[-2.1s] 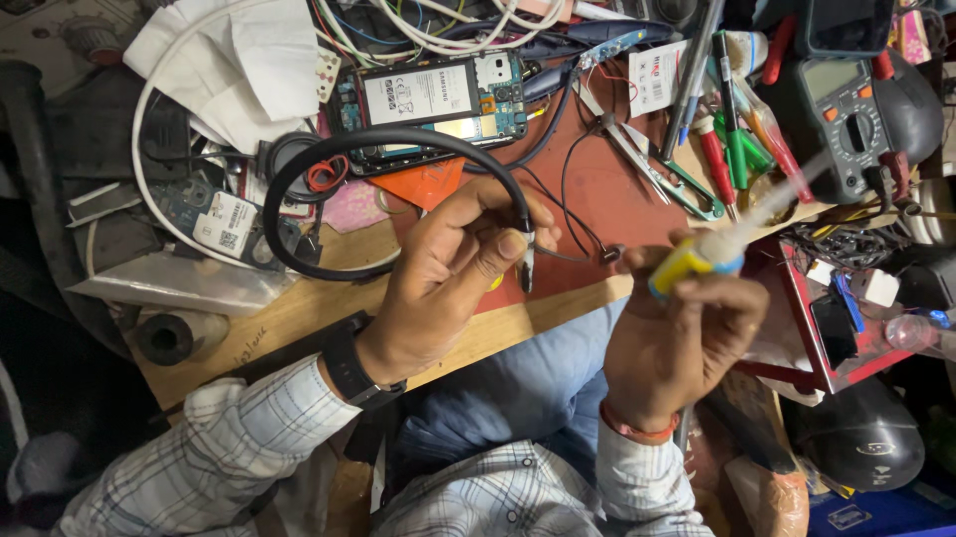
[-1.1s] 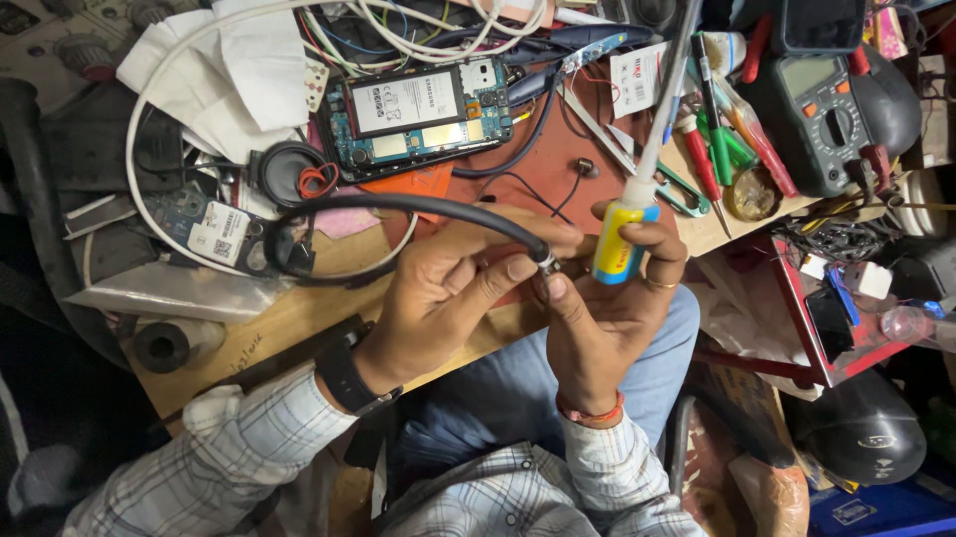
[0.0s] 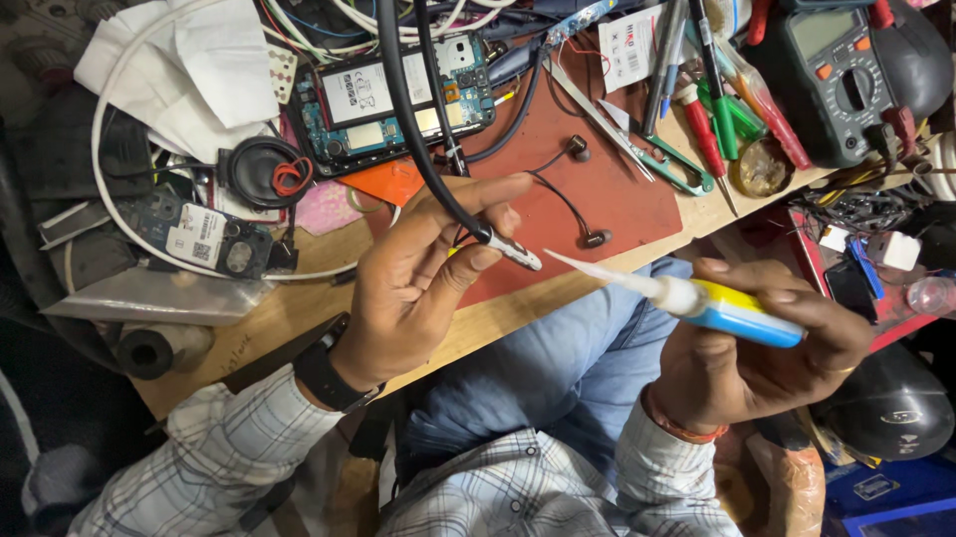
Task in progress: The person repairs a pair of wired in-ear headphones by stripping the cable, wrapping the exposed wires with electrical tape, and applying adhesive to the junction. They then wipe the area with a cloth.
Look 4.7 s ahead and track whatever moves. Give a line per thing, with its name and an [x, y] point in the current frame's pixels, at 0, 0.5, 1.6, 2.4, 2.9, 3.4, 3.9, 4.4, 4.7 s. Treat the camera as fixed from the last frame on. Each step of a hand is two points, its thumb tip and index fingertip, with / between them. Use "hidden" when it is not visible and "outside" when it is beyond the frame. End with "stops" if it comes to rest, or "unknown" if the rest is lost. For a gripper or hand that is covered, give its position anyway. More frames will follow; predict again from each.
black neckband earphones: [393, 60] [411, 70] [389, 61] [341, 61] [283, 42] [248, 16] [242, 16] [242, 24] [243, 28]
yellow and blue glue bottle: [724, 310] [697, 319] [693, 316] [666, 242] [562, 212] [561, 206] [554, 205] stops
left hand: [493, 253]/[504, 185] [496, 253]/[508, 197] [491, 248]/[501, 192] [479, 242]/[484, 188] [482, 242]/[477, 196] [487, 245]/[486, 199] [501, 237]/[456, 189] [502, 230]/[445, 163] [498, 230]/[440, 152]
right hand: [712, 329]/[787, 299] [683, 327]/[770, 302] [681, 325]/[756, 300] [655, 275]/[674, 264] [513, 254]/[532, 231] [517, 244]/[533, 223] [507, 241]/[526, 223] stops

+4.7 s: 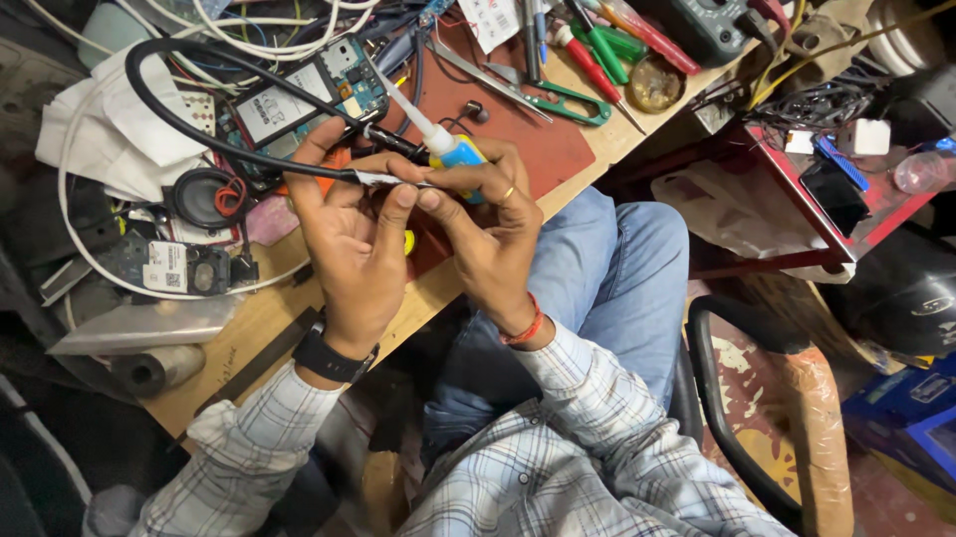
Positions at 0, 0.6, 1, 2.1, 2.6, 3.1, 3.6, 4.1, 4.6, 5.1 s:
black neckband earphones: [134, 60] [132, 49] [135, 44] [141, 46] [271, 18] [369, 21] [519, 51] [407, 99] [342, 4] outside
yellow and blue glue bottle: [456, 157] [465, 162] [466, 165] outside hidden hidden hidden hidden hidden hidden
left hand: [410, 186]/[340, 131] [414, 194]/[318, 116] [415, 195]/[314, 113] [406, 189]/[333, 96] [409, 196]/[392, 119] [412, 229]/[416, 182] [417, 235]/[424, 185] [383, 238]/[376, 216] [325, 140]/[300, 113] [316, 229]/[299, 196]
right hand: [424, 195]/[433, 176] [428, 205]/[441, 178] [433, 210]/[443, 181] outside unknown

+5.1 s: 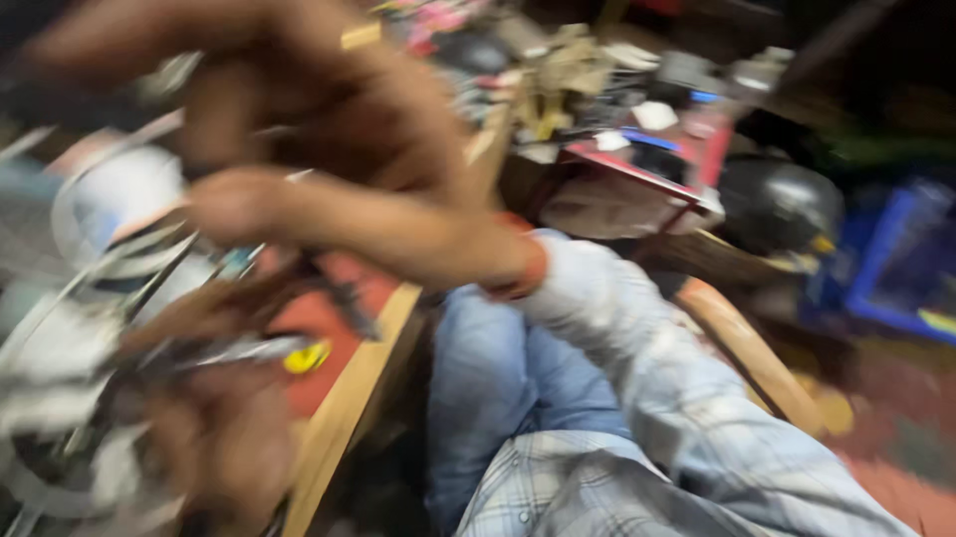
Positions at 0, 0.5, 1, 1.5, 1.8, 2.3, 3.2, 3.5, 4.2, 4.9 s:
black neckband earphones: [67, 97] [241, 127] [138, 89] [165, 172] [195, 128] [116, 173] [36, 243] [63, 262] [54, 261] [164, 230]
grey-blue cloth: hidden hidden hidden hidden hidden hidden hidden hidden [376, 38] [311, 267]
left hand: [229, 380]/[206, 361] [337, 320]/[346, 244] [403, 349]/[283, 227] [321, 349]/[240, 235] [310, 363]/[291, 223] [312, 373]/[345, 229] [311, 387]/[285, 267] [301, 382]/[277, 281] [310, 367]/[270, 271] [364, 377]/[332, 287]
right hand: [233, 209]/[204, 35] [322, 285]/[349, 133] [300, 311]/[338, 212] [384, 367]/[352, 280] [432, 336]/[427, 328] [431, 365]/[428, 325] [421, 214]/[420, 203] [352, 79]/[348, 56] [405, 21]/[402, 25] [344, 297]/[324, 283]

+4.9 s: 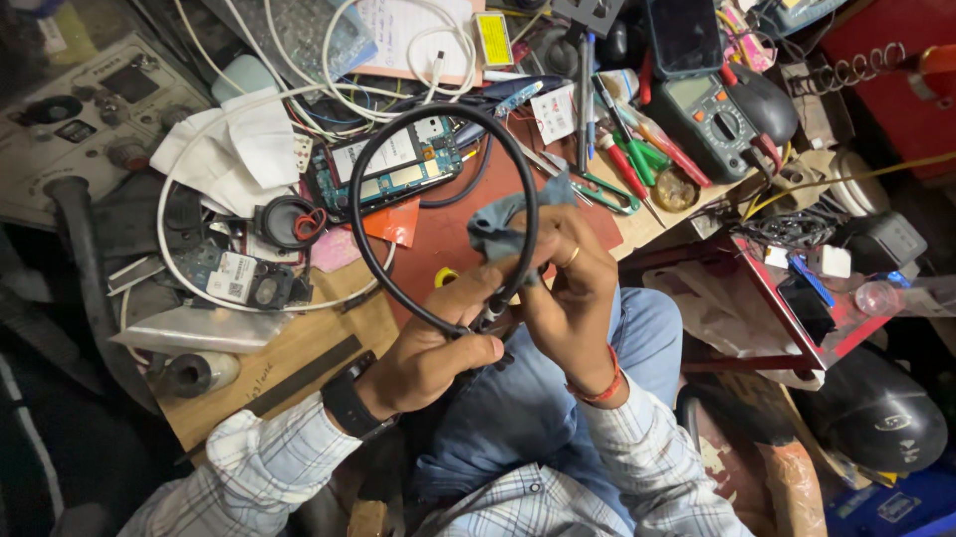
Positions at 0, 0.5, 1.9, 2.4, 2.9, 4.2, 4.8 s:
black neckband earphones: [426, 110] [421, 92] [440, 105] [459, 123] [444, 113] [486, 168] [561, 213]
grey-blue cloth: [511, 221] [609, 240] [633, 245] [577, 253] [676, 182] [645, 79] [645, 79]
left hand: [496, 350]/[524, 254] [488, 359]/[526, 234] [481, 362]/[536, 235] [494, 376]/[549, 278] [500, 362]/[552, 255] [569, 332]/[593, 277] [566, 468]/[583, 376]
right hand: [520, 266]/[513, 243] [617, 269]/[622, 249] [675, 272]/[647, 230] [586, 280]/[593, 256] [665, 182]/[675, 159] [612, 378]/[614, 369] [623, 390]/[628, 386]

